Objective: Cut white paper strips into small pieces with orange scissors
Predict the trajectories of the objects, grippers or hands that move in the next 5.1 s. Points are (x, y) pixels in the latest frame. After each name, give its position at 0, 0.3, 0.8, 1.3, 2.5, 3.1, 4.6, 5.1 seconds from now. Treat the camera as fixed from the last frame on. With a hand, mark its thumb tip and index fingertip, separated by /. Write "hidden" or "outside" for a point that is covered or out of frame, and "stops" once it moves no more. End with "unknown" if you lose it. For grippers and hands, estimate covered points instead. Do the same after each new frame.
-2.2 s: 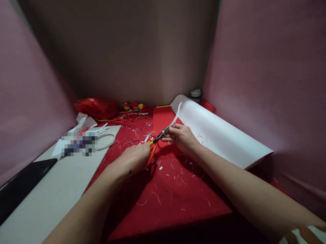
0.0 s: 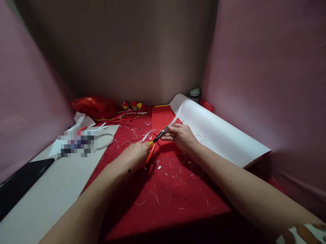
left hand: (155, 153)/(148, 154) (155, 154)/(148, 156) (149, 155)/(148, 155) (154, 153)/(148, 154) (158, 153)/(151, 156) (153, 158)/(150, 153) stops

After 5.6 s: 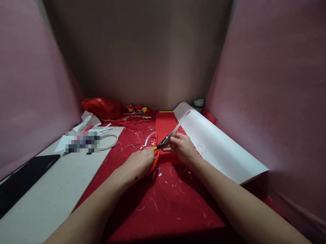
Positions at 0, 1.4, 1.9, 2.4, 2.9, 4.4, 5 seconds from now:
left hand: (156, 163)/(154, 159) (149, 160)/(149, 157) (155, 162)/(151, 158) (155, 162)/(151, 158) (154, 162)/(151, 158) (157, 163)/(153, 159) (157, 163)/(154, 159)

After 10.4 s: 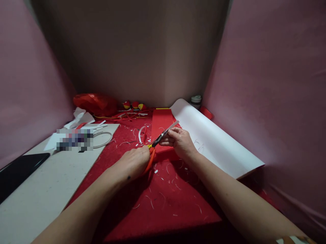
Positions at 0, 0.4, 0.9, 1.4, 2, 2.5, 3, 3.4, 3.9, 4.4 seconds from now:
long white paper strip: (168, 129) (168, 130) (140, 134) (141, 134) (140, 134) (140, 133) (138, 132) stops

